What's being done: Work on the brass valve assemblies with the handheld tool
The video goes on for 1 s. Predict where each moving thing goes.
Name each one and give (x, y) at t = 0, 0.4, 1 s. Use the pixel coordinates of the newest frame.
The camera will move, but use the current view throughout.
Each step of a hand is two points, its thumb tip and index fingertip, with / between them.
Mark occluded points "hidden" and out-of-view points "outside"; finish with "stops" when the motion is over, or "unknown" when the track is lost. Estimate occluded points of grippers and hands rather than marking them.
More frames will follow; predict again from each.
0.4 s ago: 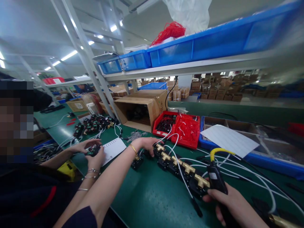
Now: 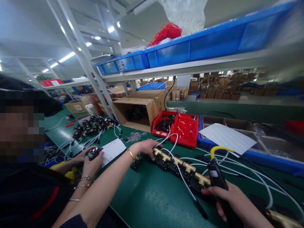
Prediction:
black electric screwdriver with yellow cord: (219, 185) (233, 195) (261, 227)
row of brass valve assemblies with white cables: (181, 170) (186, 177) (194, 191)
left hand: (152, 162)/(162, 148) (156, 171)/(166, 156) (159, 186)/(171, 168)
right hand: (207, 184)/(206, 186) (222, 194)/(217, 187) (240, 218)/(231, 208)

